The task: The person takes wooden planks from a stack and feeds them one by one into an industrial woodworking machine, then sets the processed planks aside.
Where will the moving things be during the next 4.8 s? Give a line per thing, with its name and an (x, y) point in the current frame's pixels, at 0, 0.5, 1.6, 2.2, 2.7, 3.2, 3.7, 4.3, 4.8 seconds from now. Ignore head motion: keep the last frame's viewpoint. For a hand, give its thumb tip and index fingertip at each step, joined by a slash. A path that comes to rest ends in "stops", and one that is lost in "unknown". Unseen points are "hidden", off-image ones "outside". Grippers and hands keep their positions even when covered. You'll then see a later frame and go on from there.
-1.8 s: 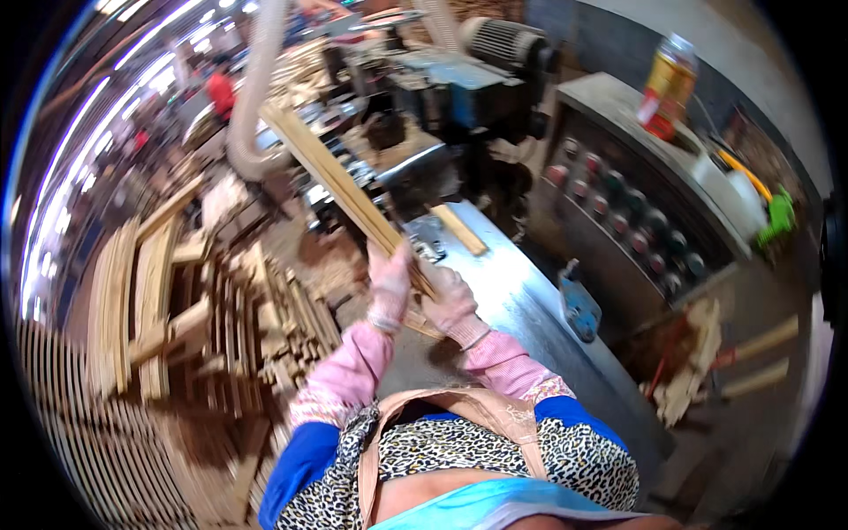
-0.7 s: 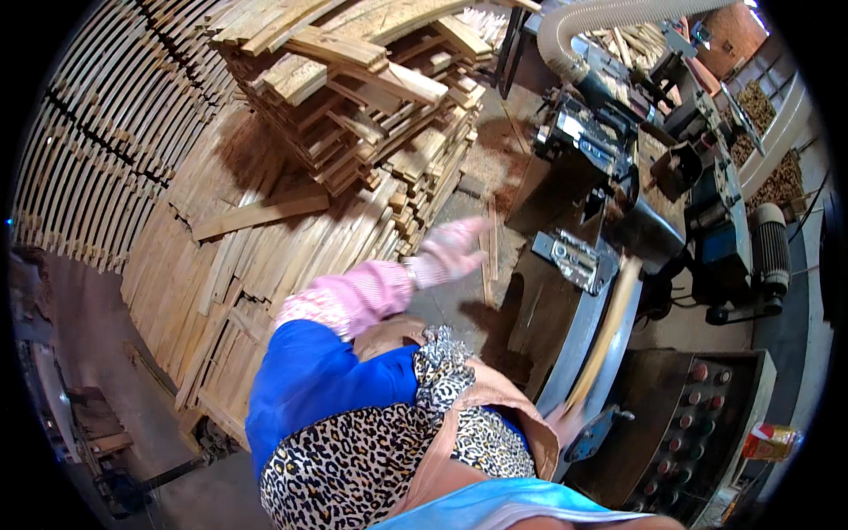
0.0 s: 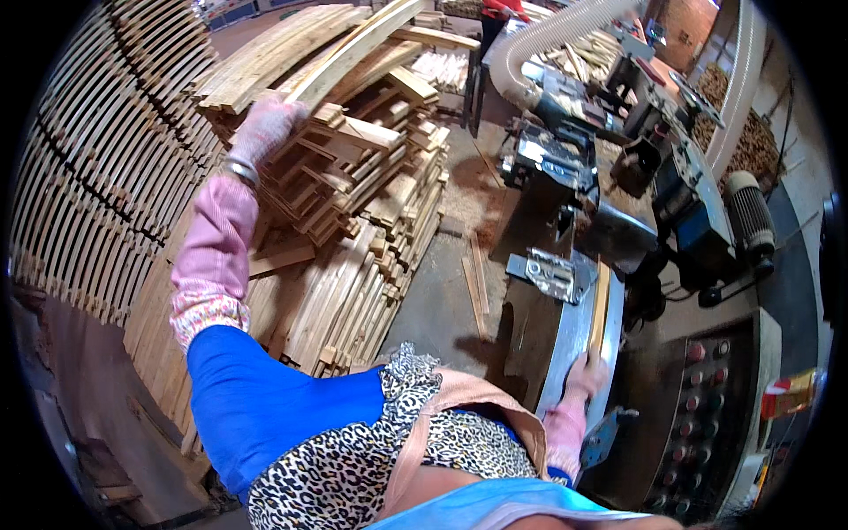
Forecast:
pale wooden plank: (599, 309) (607, 285) hidden hidden hidden hidden hidden hidden hidden
pale wooden plank: (358, 53) (592, 263) (602, 344) (604, 273) hidden hidden hidden hidden hidden
pale wooden plank: (350, 48) (593, 267) (616, 363) (592, 364) (595, 324) (605, 296) hidden hidden hidden
pale wooden plank: hidden hidden hidden hidden (326, 131) (653, 187) (566, 238) (599, 330) (600, 295)
cracked wooden plank: (358, 129) (358, 129) (358, 129) (358, 129) (331, 123) (659, 177) (578, 239) (655, 326) (606, 350)
left hand: (306, 110)/(292, 112) (506, 384)/(529, 351) (443, 361)/(447, 337) (381, 158)/(385, 110) (365, 161)/(367, 133) (633, 208)/(612, 167) (598, 122)/(594, 148) (434, 219)/(434, 223) (401, 141)/(412, 137)
right hand: (583, 357)/(591, 349) (541, 358)/(563, 344) (554, 438)/(574, 435) (552, 437)/(565, 434) (580, 388)/(595, 380) (555, 300)/(572, 283) (524, 351)/(561, 331) (589, 389)/(611, 391) (553, 419)/(580, 415)

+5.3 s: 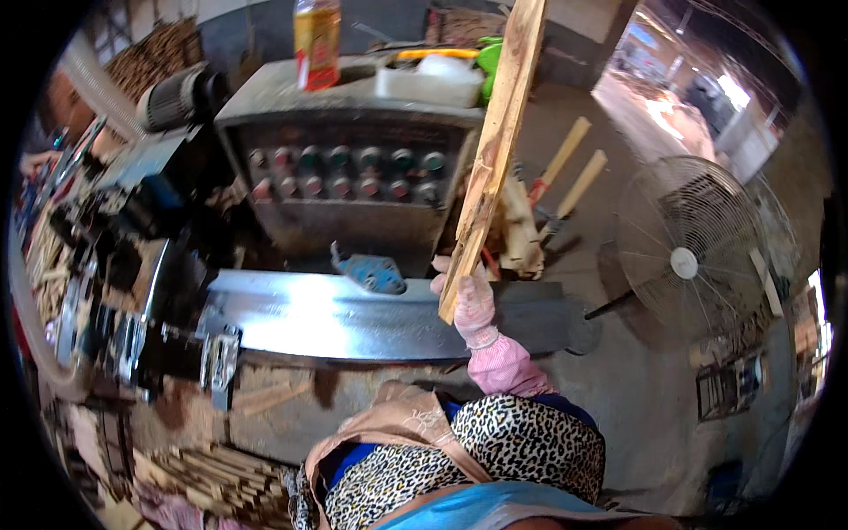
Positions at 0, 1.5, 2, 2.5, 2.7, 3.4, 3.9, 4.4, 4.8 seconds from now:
pale wooden plank: hidden hidden (154, 521) (188, 426) (291, 328) (233, 309) hidden hidden hidden
pale wooden plank: hidden hidden hidden hidden (151, 498) (161, 507) (261, 337) (138, 391) (138, 391)
pale wooden plank: hidden hidden (157, 515) (184, 442) (203, 429) (188, 418) (211, 414) (197, 425) (309, 324)
pale wooden plank: hidden hidden (153, 513) (180, 435) (198, 421) (202, 428) (215, 425) (194, 434) (309, 317)
left hand: (153, 467)/(139, 461) (161, 471)/(163, 464) (253, 495)/(228, 475) (192, 445)/(193, 407) (202, 430)/(205, 402) (224, 426)/(213, 405) (239, 417)/(225, 408) (208, 415)/(197, 414) (283, 359)/(286, 345)
right hand: (471, 275)/(453, 255) (277, 317)/(255, 293) (216, 512)/(160, 481) (289, 410)/(262, 385) (377, 344)/(363, 317) (269, 408)/(254, 393) (371, 318)/(368, 314) (247, 369)/(235, 355) (411, 340)/(394, 318)

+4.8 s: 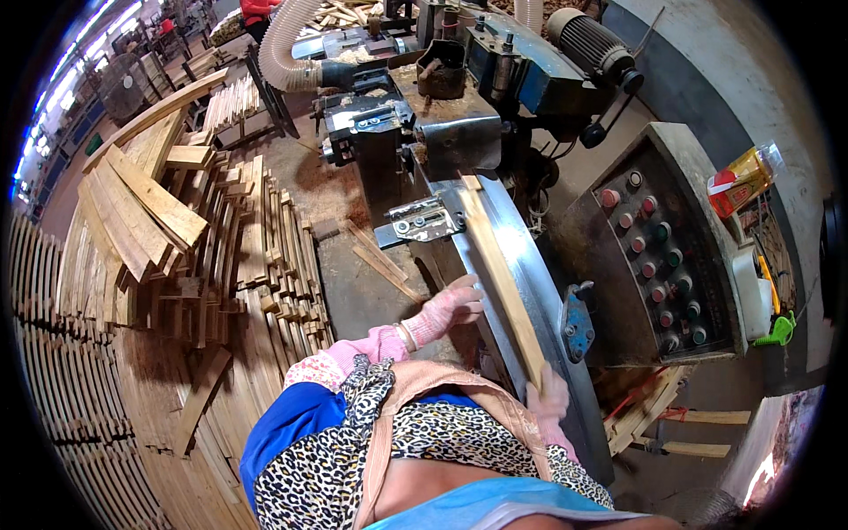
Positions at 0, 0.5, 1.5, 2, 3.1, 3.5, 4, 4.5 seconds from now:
pale wooden plank: (501, 288) (488, 214) hidden hidden hidden hidden hidden hidden
pale wooden plank: (507, 285) (517, 173) (490, 209) hidden hidden hidden hidden hidden
pale wooden plank: hidden hidden (214, 160) (498, 274) (469, 185) hidden hidden hidden
pale wooden plank: (156, 195) (156, 195) (222, 150) (508, 266) (521, 298) (485, 217) (487, 207) hidden
pale wooden plank: hidden hidden hidden hidden (124, 217) (175, 163) (476, 238) (490, 219)
pale wooden plank: hidden (129, 210) (129, 210) (129, 210) (133, 211) (177, 159) (484, 236) (506, 187)
left hand: (473, 288)/(478, 280) (335, 247)/(349, 227) (324, 236)/(300, 218) (418, 325)/(409, 287) (160, 235)/(173, 226) (271, 244)/(266, 230) (414, 322)/(406, 290) (287, 258)/(301, 263)
right hand: (529, 386)/(545, 363) (513, 258)/(530, 242) (489, 247)/(495, 237) (520, 367)/(536, 342) (544, 380)/(556, 368) (502, 269)/(507, 262) (502, 338)/(523, 311) (515, 269)/(532, 254)

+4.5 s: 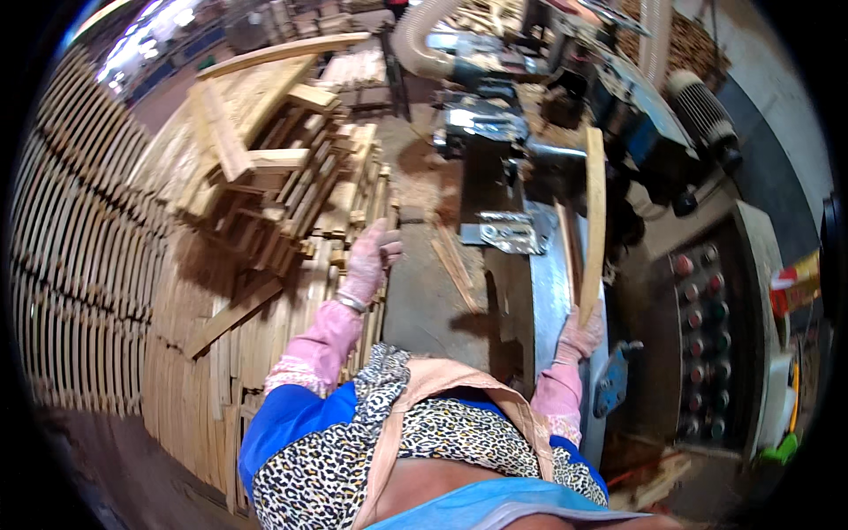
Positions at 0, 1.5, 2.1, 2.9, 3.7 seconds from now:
pale wooden plank: (594, 228) (564, 230) hidden hidden hidden
pale wooden plank: (227, 130) (530, 232) (573, 249) hidden hidden
pale wooden plank: hidden (539, 231) (592, 211) (579, 285) (564, 216)
curved wooden plank: (282, 50) (282, 50) (282, 50) (301, 39) (563, 345)
left hand: (377, 221)/(387, 230) (486, 330)/(489, 295) (426, 167)/(402, 152) (370, 41)/(363, 51) (508, 358)/(529, 336)
right hand: (576, 310)/(598, 301) (534, 337)/(555, 313) (571, 301)/(588, 293) (564, 353)/(583, 350) (549, 436)/(573, 423)

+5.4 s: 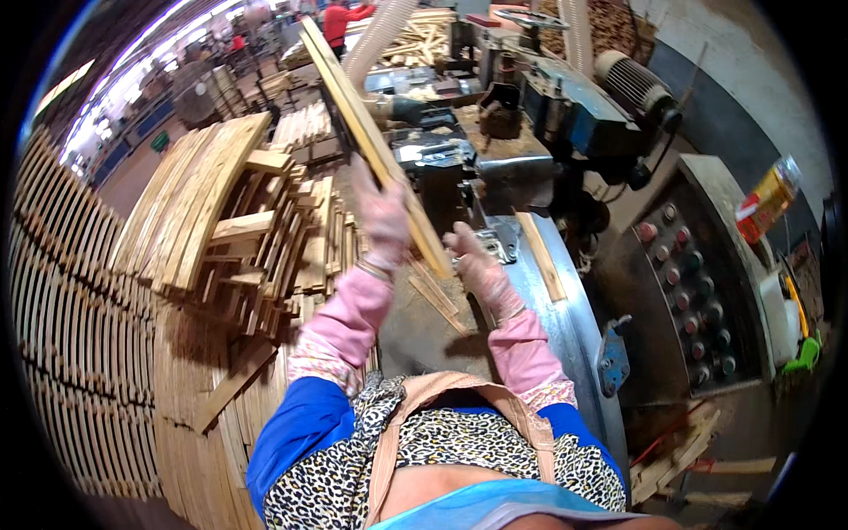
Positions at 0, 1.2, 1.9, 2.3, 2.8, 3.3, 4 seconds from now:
pale wooden plank: (374, 146) (556, 304) (542, 250) (532, 230) hidden hidden hidden
pale wooden plank: hidden hidden (322, 112) (517, 283) (539, 258) (530, 236) hidden
pale wooden plank: (219, 192) (240, 173) (343, 108) (527, 279) (573, 221) (565, 344) (547, 259)
pale wooden plank: hidden hidden hidden hidden hidden (213, 173) (391, 132)
pale wooden plank: hidden hidden hidden hidden hidden (206, 168) (406, 129)
left hand: (400, 176)/(373, 153) (274, 173)/(261, 152) (336, 141)/(324, 131) (484, 285)/(478, 265) (490, 291)/(487, 268) (212, 198)/(205, 183) (425, 139)/(411, 130)
right hand: (465, 258)/(469, 230) (569, 390)/(582, 379) (528, 294)/(534, 280) (541, 376)/(559, 353) (562, 310)/(580, 299) (572, 428)/(587, 415) (522, 272)/(534, 258)

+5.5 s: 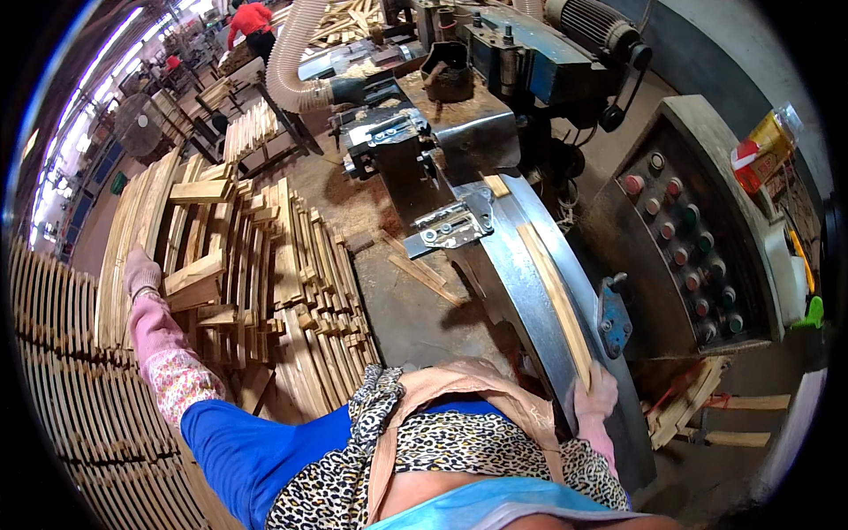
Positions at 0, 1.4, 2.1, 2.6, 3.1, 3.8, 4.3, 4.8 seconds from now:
pale wooden plank: (155, 219) (519, 215) (498, 184) hidden hidden hidden hidden hidden
pale wooden plank: (144, 219) (532, 168) (547, 275) (528, 227) (528, 227) hidden hidden hidden
pale wooden plank: hidden hidden (154, 212) (292, 104) (551, 315) (502, 191) hidden hidden
pale wooden plank: hidden hidden (143, 215) (291, 107) (558, 311) (544, 251) (527, 234) (509, 212)
pale wooden plank: hidden hidden hidden hidden (137, 245) (137, 245) (151, 177) (373, 144)
left hand: (145, 261)/(137, 243) (384, 249)/(375, 225) (142, 250)/(137, 237) (307, 149)/(300, 135) (429, 308)/(425, 296) (197, 207)/(180, 189) (138, 243)/(131, 246) (425, 224)/(420, 211)
right hand: (579, 380)/(593, 361) (548, 262)/(564, 244) (574, 347)/(585, 336) (498, 245)/(503, 233) (572, 387)/(588, 369) (566, 334)/(579, 318) (556, 298)/(567, 286) (446, 274)/(457, 239)

